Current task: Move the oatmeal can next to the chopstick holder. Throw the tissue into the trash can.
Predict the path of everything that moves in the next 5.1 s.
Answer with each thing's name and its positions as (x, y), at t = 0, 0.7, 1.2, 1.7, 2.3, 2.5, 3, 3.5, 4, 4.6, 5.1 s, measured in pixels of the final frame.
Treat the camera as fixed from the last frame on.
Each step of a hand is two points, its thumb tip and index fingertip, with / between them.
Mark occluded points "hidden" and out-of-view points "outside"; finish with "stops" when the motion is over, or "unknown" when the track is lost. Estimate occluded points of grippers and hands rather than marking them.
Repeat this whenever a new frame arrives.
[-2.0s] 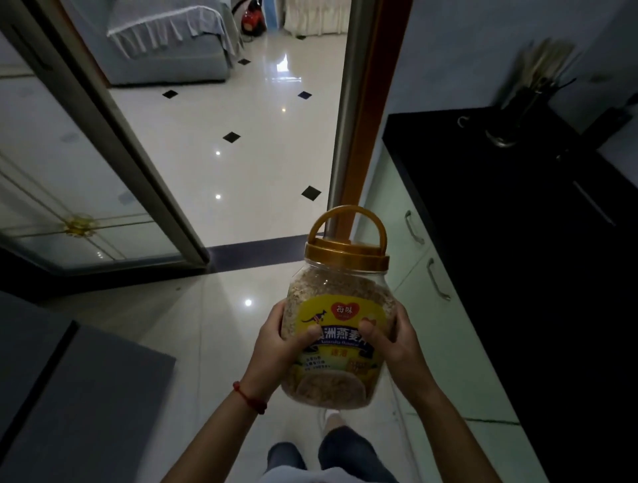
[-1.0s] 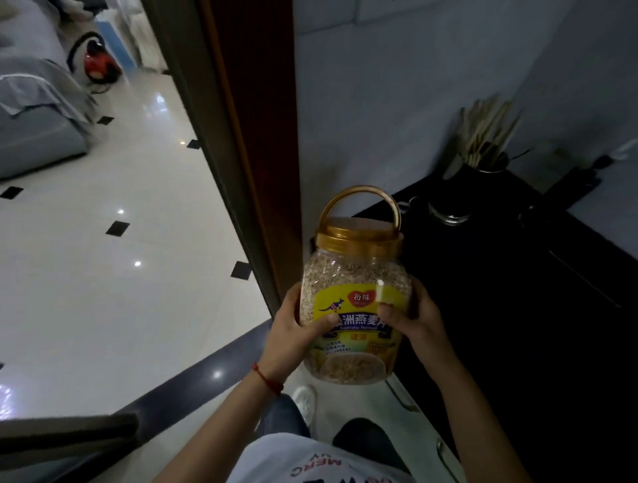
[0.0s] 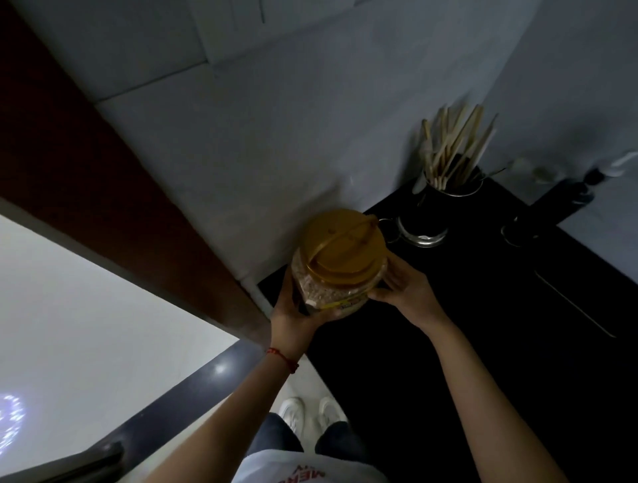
oatmeal jar with gold lid and yellow label: (339, 267) (337, 253) (345, 243) (345, 243) (345, 243) hidden hidden hidden hidden hidden hidden
left hand: (347, 308)/(298, 260) (352, 289)/(318, 265) (331, 306)/(320, 294) (352, 371)/(360, 382) outside outside outside outside unknown
right hand: (362, 300)/(371, 251) (373, 270)/(382, 244) (396, 304)/(398, 292) outside/(452, 481) outside outside outside unknown

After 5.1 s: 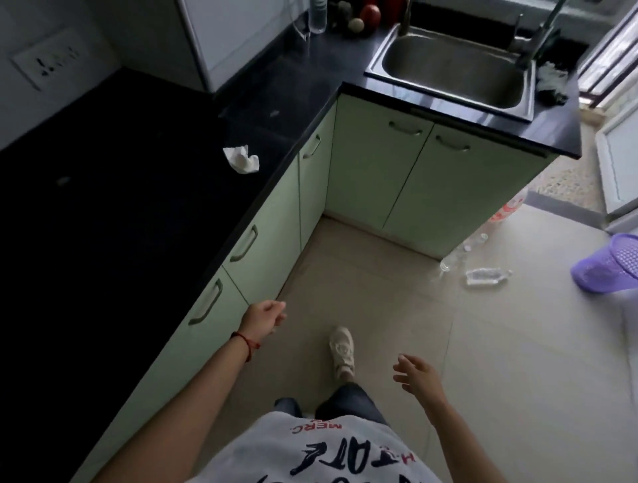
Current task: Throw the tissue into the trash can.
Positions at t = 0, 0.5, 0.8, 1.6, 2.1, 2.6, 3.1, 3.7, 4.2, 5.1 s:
crumpled white tissue: (240, 159) (240, 159) (240, 159) (264, 153) (407, 200) (511, 331) (606, 330) outside outside outside
left hand: (283, 304)/(287, 313) (264, 223)/(265, 224) (244, 210)/(229, 206) (238, 210)/(220, 202) (335, 184)/(329, 188) (441, 230)/(433, 237) (505, 234)/(502, 239) (633, 201)/(632, 205) outside outside
right hand: (399, 357)/(395, 358) (341, 194)/(338, 200) (274, 149)/(271, 152) (266, 148)/(268, 154) (411, 198)/(409, 204) (516, 335)/(507, 337) (611, 332)/(603, 335) outside outside outside

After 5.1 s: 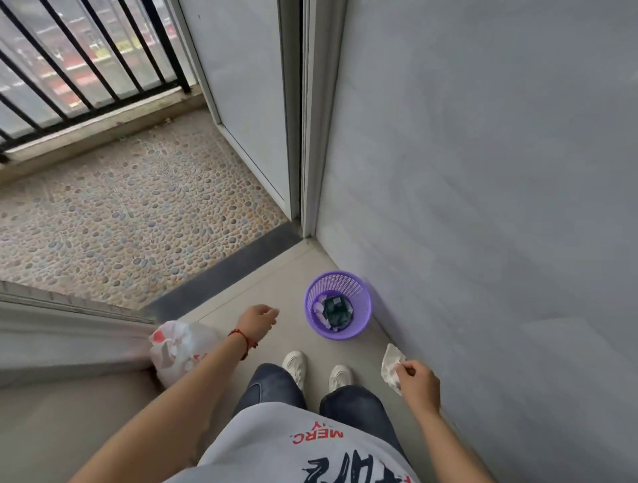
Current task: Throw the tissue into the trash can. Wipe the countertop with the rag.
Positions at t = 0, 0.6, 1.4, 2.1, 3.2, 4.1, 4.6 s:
crumpled white tissue: (393, 367) (352, 296) (333, 320) hidden hidden hidden hidden
left hand: (275, 309)/(278, 318) (278, 318)/(280, 325) (257, 425)/(269, 431) outside outside unknown
right hand: (399, 369)/(397, 372) (367, 299)/(371, 298) (361, 316)/(361, 313) outside outside unknown

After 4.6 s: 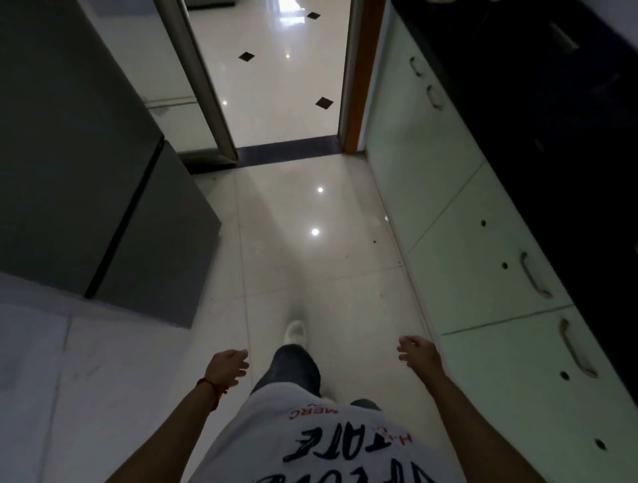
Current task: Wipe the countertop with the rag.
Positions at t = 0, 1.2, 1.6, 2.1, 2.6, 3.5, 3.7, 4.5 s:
dark blue rag: hidden (591, 57) (591, 57) (591, 57) (590, 55) (546, 94) (512, 132) (346, 300)
left hand: (248, 352)/(250, 359) (378, 98)/(377, 108) (453, 47)/(453, 49) (483, 52)/(477, 62) (485, 51)/(480, 61) (491, 57)/(488, 68) (503, 78)/(497, 95) (447, 243)/(442, 236)
right hand: (399, 340)/(397, 343) (452, 126)/(448, 123) (525, 74)/(522, 81) (585, 56)/(590, 70) (591, 56)/(611, 74) (534, 99)/(543, 111) (504, 139)/(510, 146) (348, 303)/(336, 313)

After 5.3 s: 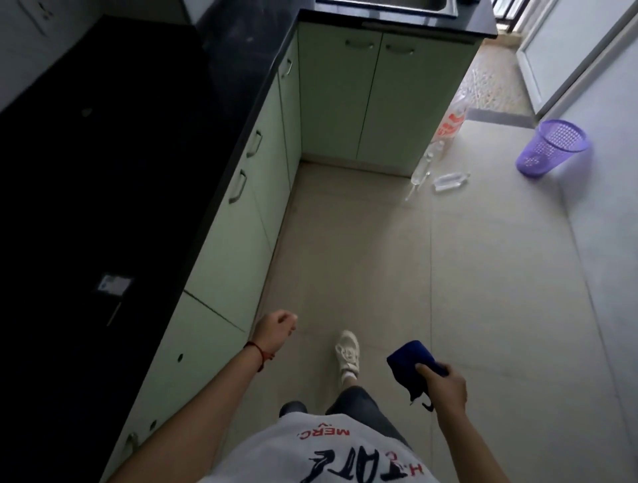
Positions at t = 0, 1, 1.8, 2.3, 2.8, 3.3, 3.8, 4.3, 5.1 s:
dark blue rag: (413, 367) (254, 86) (141, 89) (109, 93) (89, 93) (102, 104) (169, 55) (152, 58) (195, 59)
left hand: (294, 317)/(297, 326) (196, 147)/(188, 155) (174, 152)/(175, 173) (169, 142)/(150, 147) (160, 142)/(145, 150) (157, 140)/(144, 149) (173, 116)/(157, 118) (169, 110)/(157, 118) (187, 130)/(169, 126)
right hand: (417, 365)/(426, 361) (259, 90)/(261, 85) (139, 89)/(129, 72) (102, 109)/(85, 97) (78, 110)/(60, 101) (107, 122)/(82, 118) (160, 68)/(155, 59) (144, 73)/(133, 62) (191, 74)/(185, 63)

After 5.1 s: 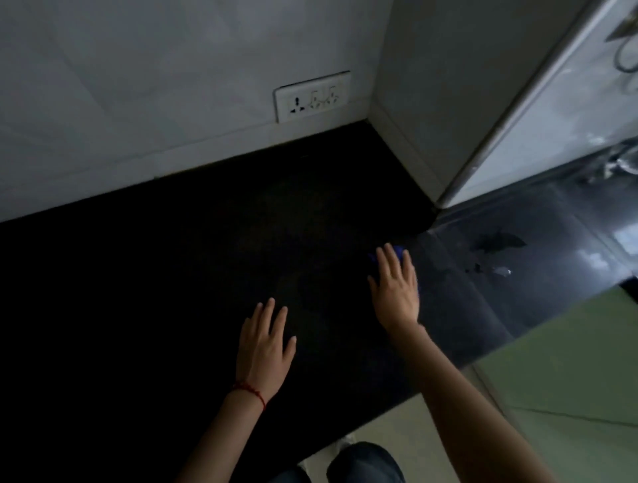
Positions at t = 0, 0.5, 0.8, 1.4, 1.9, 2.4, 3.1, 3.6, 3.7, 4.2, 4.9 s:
dark blue rag: (390, 267) (486, 278) (525, 265) (487, 274) (486, 265) (461, 301) (336, 442) outside outside outside outside
left hand: (292, 340)/(282, 312) (396, 370)/(392, 328) (444, 346)/(433, 318) (452, 332)/(435, 314) (445, 337)/(424, 312) (401, 369)/(373, 354) outside outside outside outside unknown
right hand: (369, 274)/(379, 249) (467, 285)/(476, 265) (509, 267)/(520, 248) (482, 293)/(475, 264) (466, 277)/(465, 250) (460, 315)/(467, 286) (335, 475)/(325, 418) outside outside outside outside

